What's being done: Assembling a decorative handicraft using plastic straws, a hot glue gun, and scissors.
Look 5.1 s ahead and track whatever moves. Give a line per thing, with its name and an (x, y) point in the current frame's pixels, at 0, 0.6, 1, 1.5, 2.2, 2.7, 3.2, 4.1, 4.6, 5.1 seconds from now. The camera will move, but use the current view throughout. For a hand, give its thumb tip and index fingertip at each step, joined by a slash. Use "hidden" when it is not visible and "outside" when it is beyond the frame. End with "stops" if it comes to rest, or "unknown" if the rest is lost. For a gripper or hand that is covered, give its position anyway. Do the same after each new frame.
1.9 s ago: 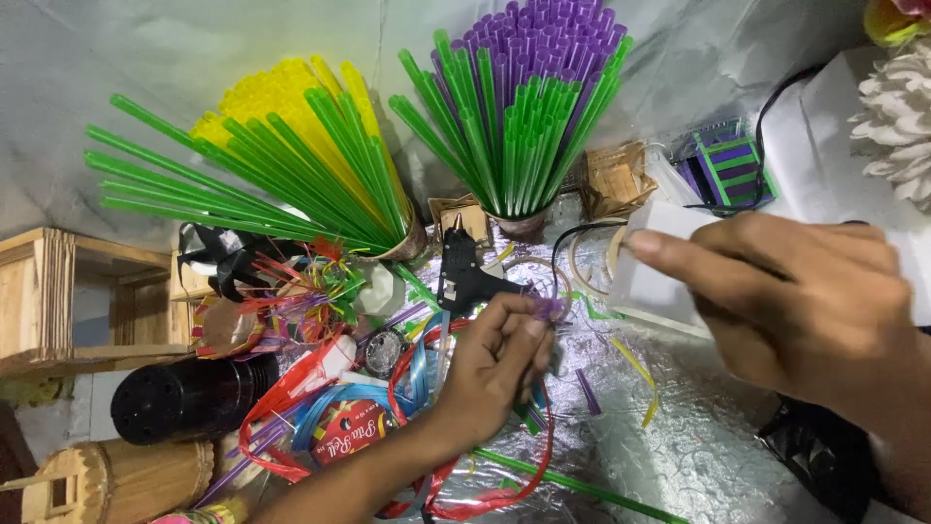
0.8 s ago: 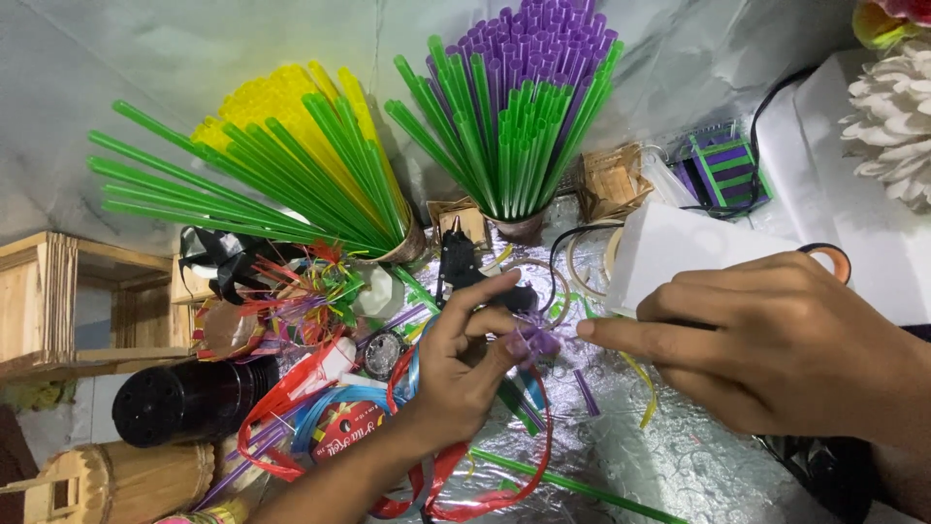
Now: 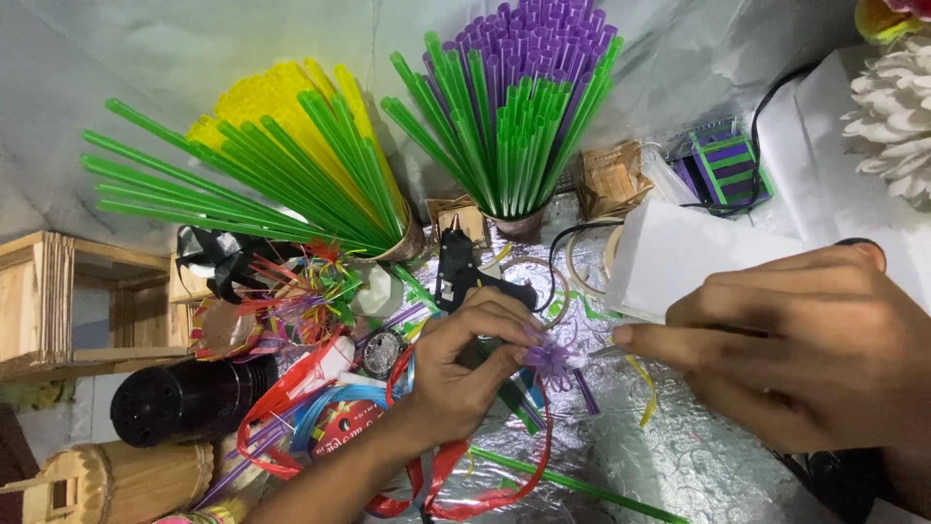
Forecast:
purple straw flower: (548, 357) (563, 370) (568, 371) (551, 346) (547, 346) (477, 278) (485, 275) (587, 391) (525, 377) (436, 355)
black and orange scissors: (698, 329) (645, 348) (647, 348) (704, 325) (661, 337) (656, 373) (590, 412) (625, 394) stops
left hand: (535, 345)/(531, 339) (550, 358)/(551, 355) (556, 360)/(556, 354) (536, 345)/(537, 336) (535, 344)/(532, 336) (485, 297)/(493, 302) (485, 304)/(493, 296) (563, 388)/(563, 393) (551, 348)/(543, 347) (455, 370)/(447, 332)
right hand: (685, 347)/(627, 339) (592, 388)/(583, 357) (603, 395)/(572, 340) (625, 344)/(615, 301) (620, 364)/(617, 349) (615, 393)/(649, 388) (584, 419)/(556, 410) (606, 143)/(628, 41) (593, 102)/(623, 80) (570, 105)/(575, 87)

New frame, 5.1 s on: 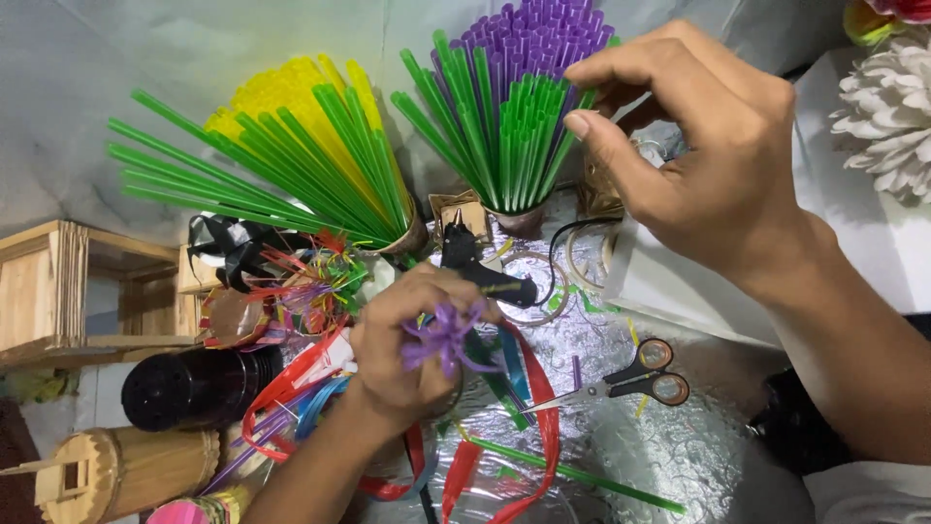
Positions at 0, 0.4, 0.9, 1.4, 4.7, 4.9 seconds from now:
purple straw flower: (444, 338) (518, 273) (524, 239) (531, 218) stops
left hand: (462, 351)/(454, 316) (516, 241)/(506, 240) (490, 217)/(516, 215) (495, 230)/(509, 191) (679, 398)/(620, 395) (606, 440)/(612, 361)
right hand: (573, 101)/(578, 83) (581, 107)/(592, 86) (573, 107)/(579, 89) (569, 107)/(576, 82) (652, 364)/(650, 333) (660, 367)/(676, 340)

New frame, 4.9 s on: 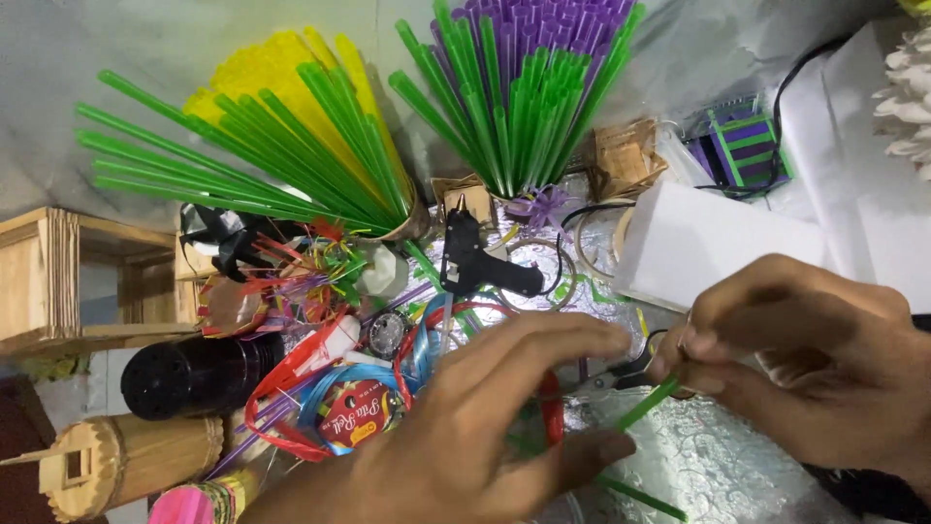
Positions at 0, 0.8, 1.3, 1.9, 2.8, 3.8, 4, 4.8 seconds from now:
black and orange scissors: (618, 377) (619, 378) (615, 395) (654, 377) (651, 348) (604, 338) (602, 337) (595, 337)
long green straw: (640, 409) (504, 290) (507, 300) (479, 296) (504, 339) (521, 326) (521, 326) (535, 311)
left hand: (618, 451)/(626, 365) (504, 304)/(527, 285) (505, 305)/(532, 275) (474, 301)/(499, 260) (504, 330)/(521, 273) (525, 326)/(550, 269) (523, 325)/(552, 265) (533, 326)/(565, 266)
right hand: (676, 366)/(694, 339) (699, 402)/(649, 376) (692, 406)/(643, 378) (718, 412)/(660, 359) (715, 405)/(658, 332) (658, 392)/(606, 328) (661, 393)/(608, 327) (637, 399)/(590, 322)

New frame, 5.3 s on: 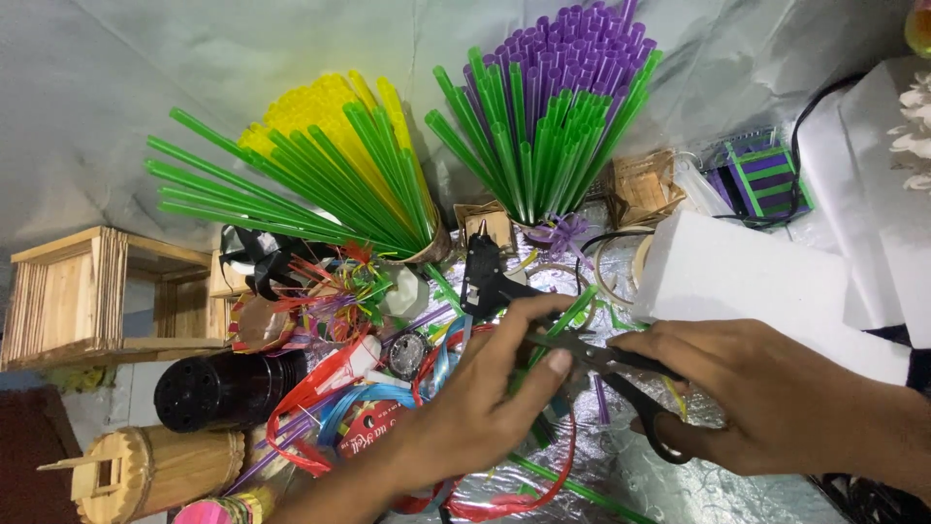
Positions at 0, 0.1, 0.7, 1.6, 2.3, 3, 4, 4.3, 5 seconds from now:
black and orange scissors: (604, 361) (603, 366) (618, 379) (621, 417) (607, 423) (607, 423) (607, 423) (606, 416) (655, 466)
long green straw: (544, 344) (560, 332) (573, 350) (578, 377) (614, 370) (640, 187) (613, 184) stops
short green straw piece: hidden hidden hidden hidden hidden (496, 334) (537, 324) (540, 334) (516, 314)
left hand: (566, 358)/(582, 313) (560, 345)/(580, 325) (561, 356)/(585, 347) (551, 386)/(586, 395) (493, 407)/(543, 396) (511, 357)/(526, 332) (550, 352)/(544, 318) (537, 336)/(553, 329) (514, 317)/(509, 296)
right hand: (645, 424)/(606, 350) (641, 427)/(601, 350) (650, 424)/(607, 353) (675, 439)/(626, 402) (599, 382)/(586, 365) (601, 209)/(600, 209) (662, 358)/(654, 337) (668, 433)/(626, 409) (736, 497)/(657, 430)

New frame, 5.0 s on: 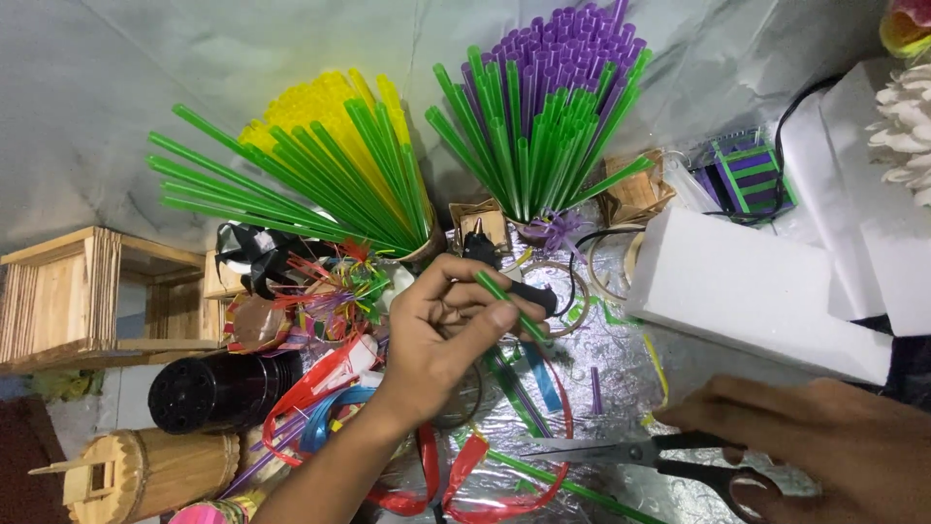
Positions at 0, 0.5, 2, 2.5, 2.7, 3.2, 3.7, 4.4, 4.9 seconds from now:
black and orange scissors: (650, 453) (609, 415) (604, 389) (600, 392) (599, 390) stops
short green straw piece: (514, 307) (476, 290) (524, 306) (522, 306) (521, 305) (532, 313) (537, 314) (537, 314) (543, 320)
left hand: (512, 310)/(507, 290) (467, 287)/(473, 273) (518, 304)/(521, 293) (516, 304)/(519, 294) (516, 304)/(519, 290) (520, 311)/(513, 278) (525, 313)/(518, 285) (524, 314)/(520, 286) (533, 319)/(528, 292)
right hand: (728, 483)/(651, 420) (651, 493)/(583, 402) (619, 464)/(593, 433) (614, 463)/(580, 381) (615, 462)/(584, 376) stops

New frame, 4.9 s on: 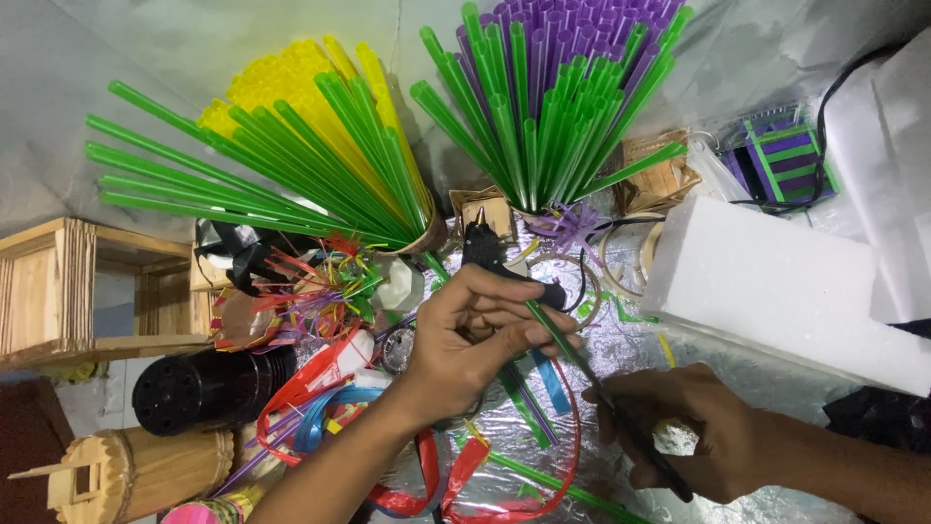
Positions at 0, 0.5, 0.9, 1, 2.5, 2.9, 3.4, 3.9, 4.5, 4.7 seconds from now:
short green straw piece: (553, 330) (552, 330) (547, 329) (547, 329) (544, 330) (544, 330) (533, 323) (509, 303) (499, 293) (502, 294)
left hand: (541, 329)/(536, 299) (538, 328)/(534, 298) (534, 324)/(531, 295) (534, 324)/(531, 295) (519, 313)/(525, 295) (518, 310)/(525, 293) (507, 305)/(513, 284) (481, 284)/(485, 268) (468, 279)/(472, 262) (472, 278)/(476, 261)

